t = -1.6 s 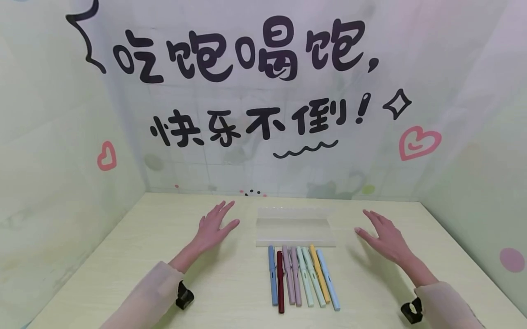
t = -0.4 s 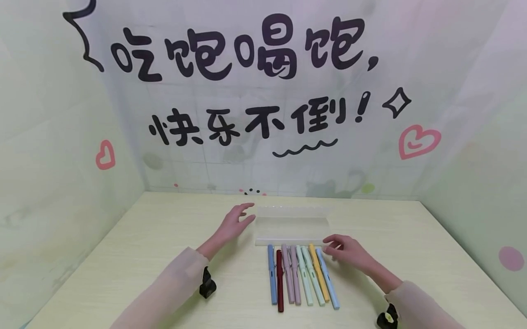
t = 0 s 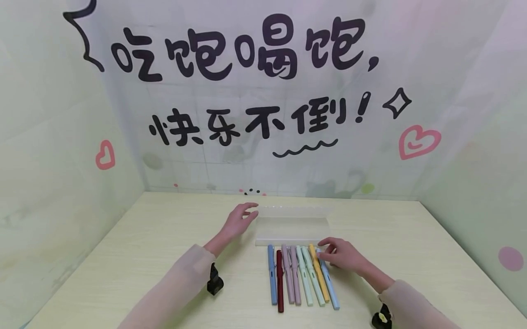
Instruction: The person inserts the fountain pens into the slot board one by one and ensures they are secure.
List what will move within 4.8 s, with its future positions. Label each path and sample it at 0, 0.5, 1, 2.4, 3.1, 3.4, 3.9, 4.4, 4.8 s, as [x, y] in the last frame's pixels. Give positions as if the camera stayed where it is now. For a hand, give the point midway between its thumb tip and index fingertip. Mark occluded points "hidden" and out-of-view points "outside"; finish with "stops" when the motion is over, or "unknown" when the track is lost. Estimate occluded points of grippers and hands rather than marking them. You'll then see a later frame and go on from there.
light blue fountain pen: [328, 278] [328, 278] [332, 277] [338, 253] [338, 234] [338, 227] [334, 214] stops
right hand: [310, 250] [308, 252] [313, 251] [325, 226] [329, 208] [329, 202] [328, 192] [326, 193] [324, 197]

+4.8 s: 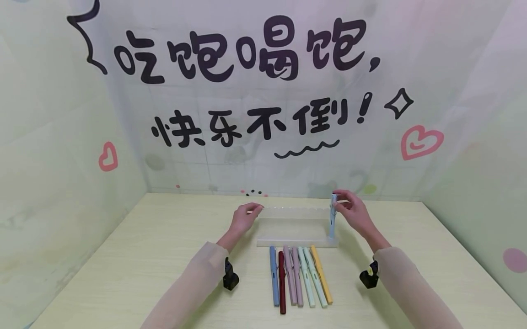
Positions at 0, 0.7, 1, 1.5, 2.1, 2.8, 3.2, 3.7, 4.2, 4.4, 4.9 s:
right hand: [325, 198] [324, 197] [324, 197] [323, 196] [329, 196] [317, 219] [307, 240] [304, 247] [303, 253] [305, 253] [307, 256]

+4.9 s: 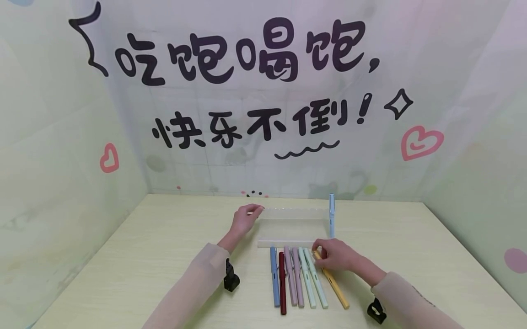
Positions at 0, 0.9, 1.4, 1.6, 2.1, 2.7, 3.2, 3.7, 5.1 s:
yellow fountain pen: [331, 280] [331, 271] [328, 263] [328, 258] [327, 245] [327, 224] [327, 213] [328, 218] [325, 218]
right hand: [307, 256] [309, 247] [309, 237] [310, 232] [314, 218] [319, 199] [323, 192] [322, 199] [316, 197]

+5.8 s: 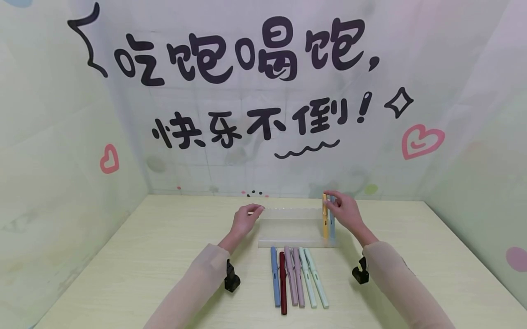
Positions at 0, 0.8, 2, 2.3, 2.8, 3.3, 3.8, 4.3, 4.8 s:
mint green fountain pen: [316, 278] [316, 278] [316, 278] [317, 278] [319, 281] [319, 283] [319, 281] [318, 273] [320, 259]
right hand: [316, 197] [318, 196] [299, 245] [297, 253] [300, 255] [302, 257] [303, 255] [304, 245] [307, 230]

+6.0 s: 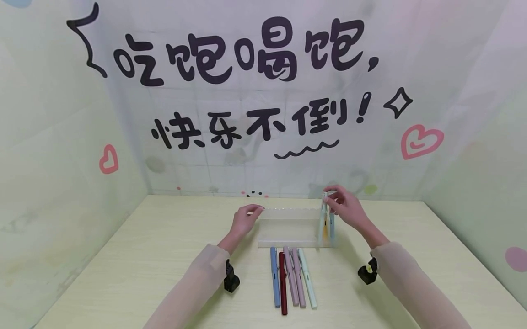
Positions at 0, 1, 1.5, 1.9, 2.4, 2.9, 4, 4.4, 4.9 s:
right hand: [316, 195] [313, 196] [310, 199] [310, 197] [309, 196] [308, 196] [300, 233] [293, 249] [293, 254]

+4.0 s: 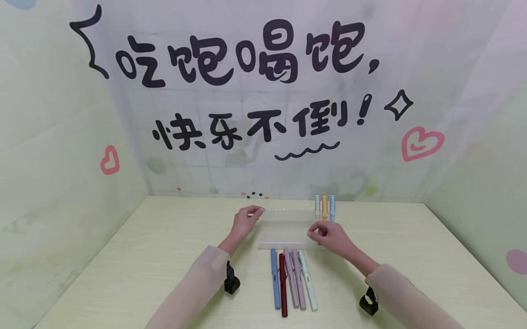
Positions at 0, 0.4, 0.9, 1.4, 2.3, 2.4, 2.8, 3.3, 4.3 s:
mint green fountain pen: [309, 280] [309, 280] [309, 281] [313, 285] [315, 279] [315, 277] [315, 268] [319, 250] [317, 220]
right hand: [301, 234] [294, 251] [293, 255] [296, 258] [298, 250] [298, 248] [301, 238] [306, 221] [312, 193]

